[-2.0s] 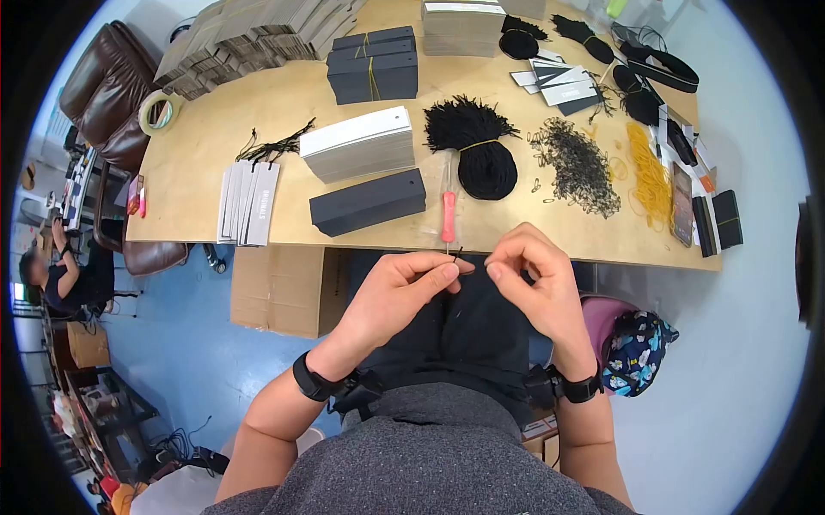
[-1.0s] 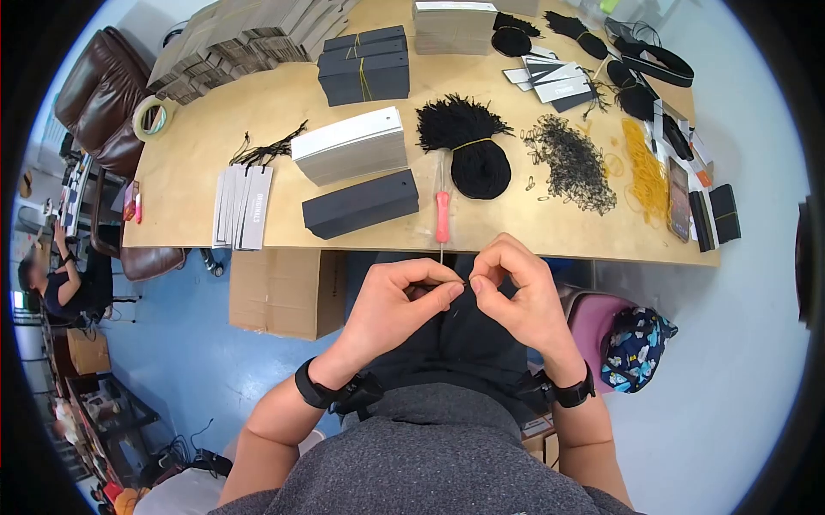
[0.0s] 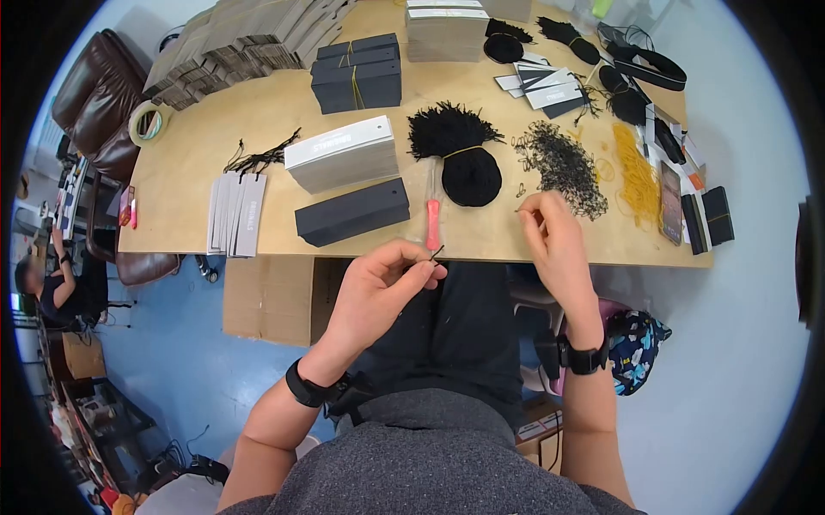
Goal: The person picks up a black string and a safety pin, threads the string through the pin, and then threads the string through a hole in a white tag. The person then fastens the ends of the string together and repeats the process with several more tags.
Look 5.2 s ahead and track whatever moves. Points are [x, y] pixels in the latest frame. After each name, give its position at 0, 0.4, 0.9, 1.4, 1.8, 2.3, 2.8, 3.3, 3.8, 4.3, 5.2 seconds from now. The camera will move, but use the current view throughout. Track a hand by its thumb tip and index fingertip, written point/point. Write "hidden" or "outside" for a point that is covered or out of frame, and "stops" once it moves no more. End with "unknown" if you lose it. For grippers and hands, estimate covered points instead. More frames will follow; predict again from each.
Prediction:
black string: [436, 254] [440, 267] [443, 264] [443, 259] [443, 258] [443, 260] [445, 262] [454, 259] [446, 256] [446, 262] [436, 285]
small black safety pin: [517, 211] [450, 258] [447, 259] [447, 259] [444, 260] [442, 261] hidden hidden hidden hidden hidden
left hand: [426, 264]/[434, 263] [432, 273]/[436, 273] [432, 275]/[435, 272] [430, 266]/[435, 263] [431, 265]/[436, 262] [431, 266]/[437, 262] [422, 266]/[431, 260] [427, 273]/[432, 270] [433, 265]/[441, 252] [435, 271]/[440, 261] [431, 294]/[434, 291]
right hand: [525, 219]/[527, 215] [467, 245]/[467, 245] [461, 245]/[461, 250] [463, 250]/[462, 257] [459, 253]/[455, 258] [461, 263]/[460, 246] [463, 273]/[473, 265] [475, 258]/[484, 252] [456, 273]/[469, 269] [463, 268]/[465, 260] [451, 290]/[456, 286]

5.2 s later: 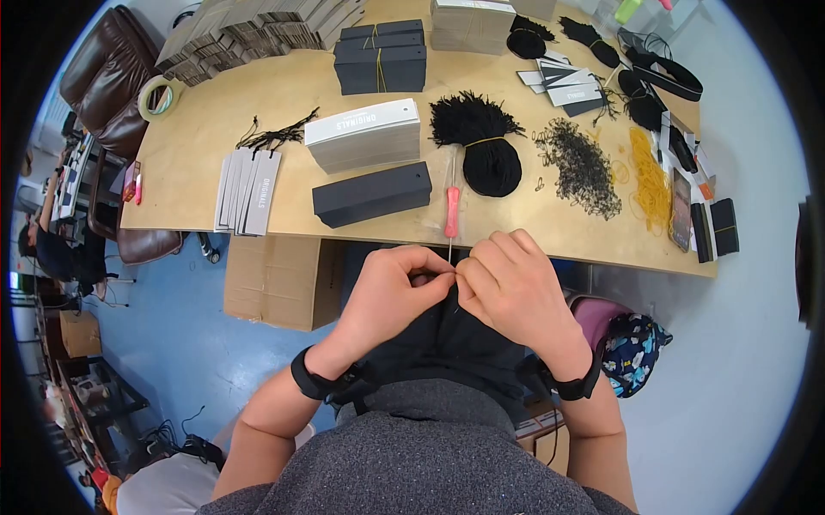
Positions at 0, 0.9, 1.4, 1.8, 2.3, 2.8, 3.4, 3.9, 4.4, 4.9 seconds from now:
black string: [455, 273] [457, 259] [466, 272] [474, 271] [473, 266] [462, 269] [465, 284] [469, 284] stops
white paper tag: [361, 120] [361, 120] [361, 120] [361, 120] [361, 120] [361, 120] [387, 181] [384, 180] [408, 229] [433, 276]
left hand: [449, 282]/[451, 279] [448, 270]/[453, 261] [457, 273]/[466, 267] [452, 270]/[462, 266] [418, 272]/[422, 269] [399, 165]/[405, 128] [390, 193]/[386, 166] [386, 192]/[381, 166] [401, 241]/[401, 207] [427, 286]/[433, 261]
right hand: [470, 278]/[477, 275] [464, 271]/[474, 262] [468, 278]/[476, 274] [487, 275]/[490, 274] [517, 266]/[522, 258] [472, 274]/[472, 273] [480, 293]/[481, 292] unknown

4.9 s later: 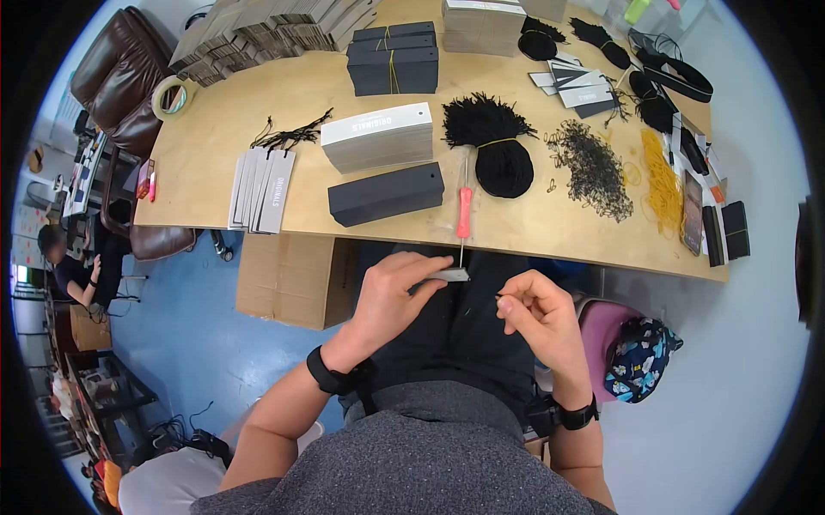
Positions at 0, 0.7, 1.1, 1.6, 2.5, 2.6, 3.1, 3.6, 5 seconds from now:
black string: [482, 287] [472, 276] [462, 286] [457, 293] [446, 305] [453, 294] [507, 287] [275, 103] hidden
white paper tag: [445, 276] [446, 266] [442, 295] [435, 302] [430, 291] [423, 297] [434, 328] [266, 147] [284, 189]
left hand: [439, 286]/[445, 261] [452, 283]/[460, 263] [443, 301]/[452, 288] [435, 309]/[448, 294] [430, 301]/[445, 280] [429, 302]/[443, 272] [422, 335]/[451, 310] [264, 149]/[261, 111] [471, 220]/[492, 231]
right hand: [501, 300]/[501, 297] [484, 282]/[483, 284] [463, 305]/[462, 305] [471, 286]/[469, 270] [446, 313]/[449, 303] [467, 296]/[469, 294] [540, 261]/[530, 269] [499, 300]/[478, 291] [453, 327]/[459, 319]

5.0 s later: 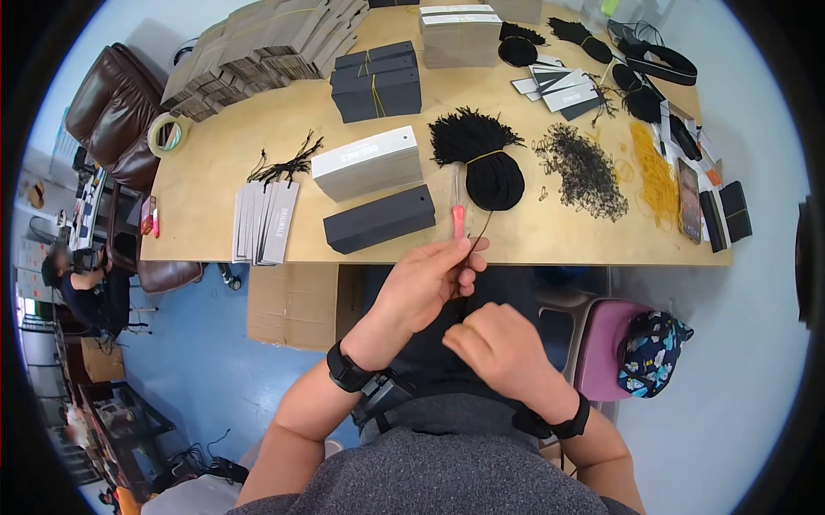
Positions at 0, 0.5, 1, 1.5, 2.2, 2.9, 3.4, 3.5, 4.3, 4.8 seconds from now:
black string: [476, 242] [475, 263] [441, 281] [463, 285] [455, 284] [458, 281] [461, 270] [461, 272] stops
small black safety pin: [543, 194] [543, 194] [543, 194] [543, 194] [543, 196] [544, 204] [479, 264] [475, 267] [465, 274] hidden
left hand: [463, 237]/[485, 246] [454, 277]/[469, 285] [427, 271]/[444, 266] [454, 292]/[464, 290] [447, 286]/[449, 281] [451, 283]/[453, 280] [452, 275]/[457, 273] [452, 276]/[457, 273] [451, 277]/[456, 277] [445, 281]/[451, 276]
right hand: [454, 343]/[459, 336] [493, 268]/[495, 252] [479, 326]/[483, 318] [467, 295]/[475, 282] [548, 205]/[550, 196] [552, 212]/[556, 211] [489, 267]/[483, 285] [483, 268]/[478, 287] [470, 283]/[470, 279] [482, 280]/[487, 272]

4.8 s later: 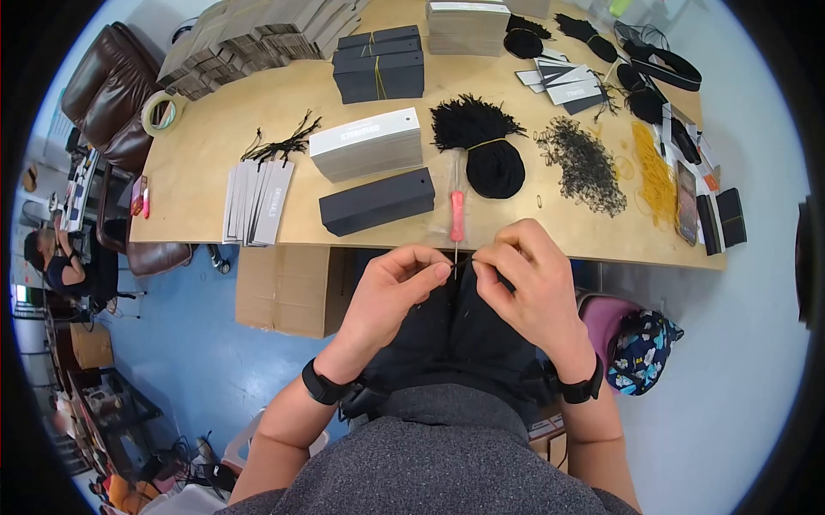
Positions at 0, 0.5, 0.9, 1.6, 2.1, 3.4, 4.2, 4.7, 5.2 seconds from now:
black string: [463, 263] [465, 277] [471, 274] [465, 275] [467, 287] [459, 278] [469, 273] [458, 269] [462, 288]
left hand: [444, 267]/[449, 262] [455, 281]/[460, 266] [444, 274]/[445, 265] [454, 279]/[457, 268] [454, 278]/[466, 279] [447, 284]/[450, 276] [419, 276]/[426, 258] [433, 246]/[446, 218] [383, 133]/[378, 109]
right hand: [482, 267]/[488, 259] [473, 285]/[486, 282] [491, 273]/[500, 270] [474, 283]/[485, 275] [479, 286]/[475, 269] [470, 283]/[478, 276] [521, 272]/[529, 265] [465, 276]/[463, 263] [476, 300]/[479, 296]

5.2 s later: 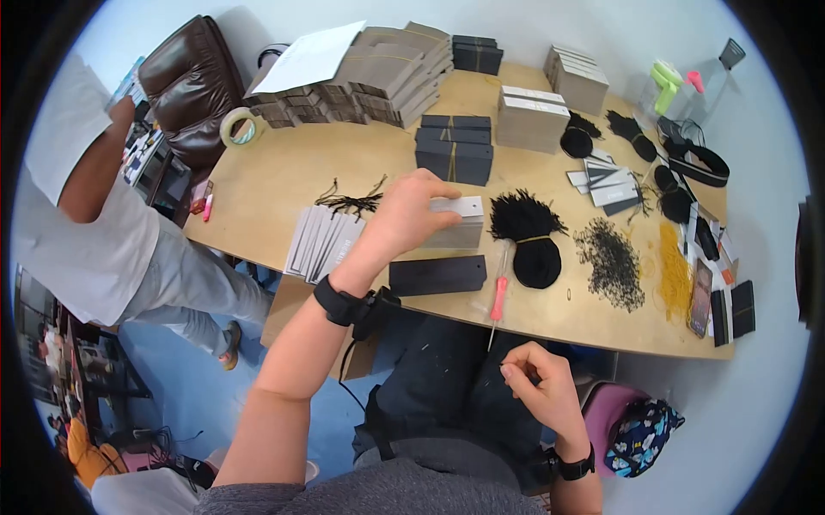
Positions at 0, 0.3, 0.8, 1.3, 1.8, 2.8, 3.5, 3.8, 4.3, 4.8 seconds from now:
black string: [495, 358] [498, 363] [498, 364] [498, 366] [520, 356] [503, 352] [490, 357] [482, 367] [476, 370] [474, 370]
white paper tag: [445, 206] [447, 242] [453, 263] [451, 261] [464, 349] [474, 347] [464, 369] [460, 369] stops
left hand: [454, 218]/[453, 196] [451, 254]/[451, 227] [455, 276]/[458, 253] [453, 273]/[456, 249] [463, 362]/[474, 338] [481, 348]/[489, 341] [466, 375]/[474, 365] [461, 376]/[470, 367] [466, 372]/[476, 363] [461, 368]/[471, 357]
right hand: [505, 369]/[507, 367] [510, 370]/[512, 369] [508, 376]/[510, 373] [507, 378]/[510, 375] [540, 366]/[541, 367] [519, 361]/[523, 360] [502, 361]/[504, 340] [494, 355]/[491, 363] [483, 388]/[486, 378] [486, 372]/[485, 392]

